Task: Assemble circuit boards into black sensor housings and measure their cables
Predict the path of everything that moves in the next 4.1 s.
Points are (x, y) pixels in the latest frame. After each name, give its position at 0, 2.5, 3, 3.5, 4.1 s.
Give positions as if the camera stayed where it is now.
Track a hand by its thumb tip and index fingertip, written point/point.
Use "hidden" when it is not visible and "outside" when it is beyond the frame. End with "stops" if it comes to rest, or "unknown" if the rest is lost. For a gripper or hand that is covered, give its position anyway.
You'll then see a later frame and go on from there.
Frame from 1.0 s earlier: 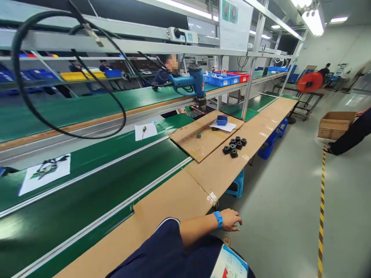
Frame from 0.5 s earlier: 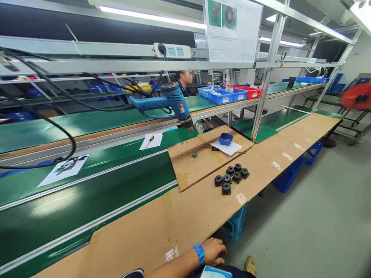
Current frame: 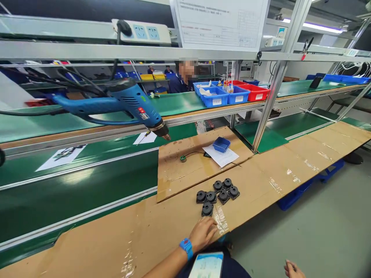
right hand: (279, 248)/(279, 256) (244, 153)/(245, 154) (247, 191)/(245, 185) (244, 199)/(248, 192) (243, 201)/(249, 191)

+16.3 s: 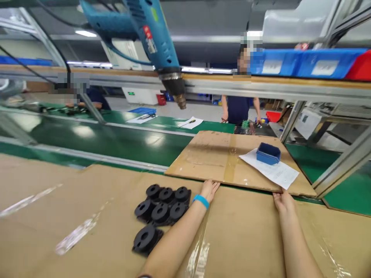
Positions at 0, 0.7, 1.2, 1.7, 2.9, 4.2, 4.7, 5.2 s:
stained cardboard sheet: (238, 161) (240, 169) (242, 176) (230, 171) stops
printed paper forms: (269, 168) (269, 168) (269, 168) (269, 168) (265, 169) (203, 238) (219, 233) (213, 248)
stack of small blue trays: (268, 154) (268, 154) (268, 154) (268, 154) (267, 154) (257, 173) stops
left hand: (212, 177)/(214, 176) (218, 217)/(218, 203) (183, 202)/(182, 185) (190, 208)/(190, 191) outside/(255, 252) unknown
right hand: (281, 184)/(282, 182) (286, 185)/(281, 182) (298, 197)/(304, 197) (289, 197)/(298, 198) (270, 162)/(273, 160) (222, 230)/(216, 209) (242, 251)/(235, 232) (261, 258)/(236, 236)

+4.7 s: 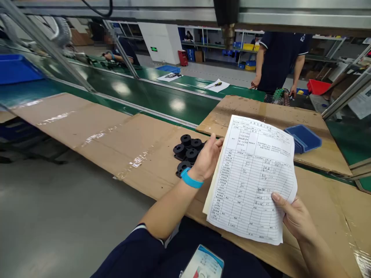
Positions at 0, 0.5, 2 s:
printed paper forms: (252, 179) (248, 187) (223, 179)
left hand: (220, 135)/(239, 143) (246, 159)/(253, 158) (235, 170)/(242, 161)
right hand: (274, 195)/(266, 182) (296, 202)/(266, 185) (224, 177)/(226, 172)

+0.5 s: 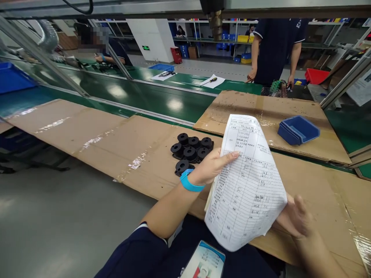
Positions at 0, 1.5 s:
printed paper forms: (243, 181) (222, 175)
left hand: (240, 153)/(248, 152) (233, 165)/(240, 156)
right hand: (293, 193)/(264, 178) (221, 172)/(223, 168)

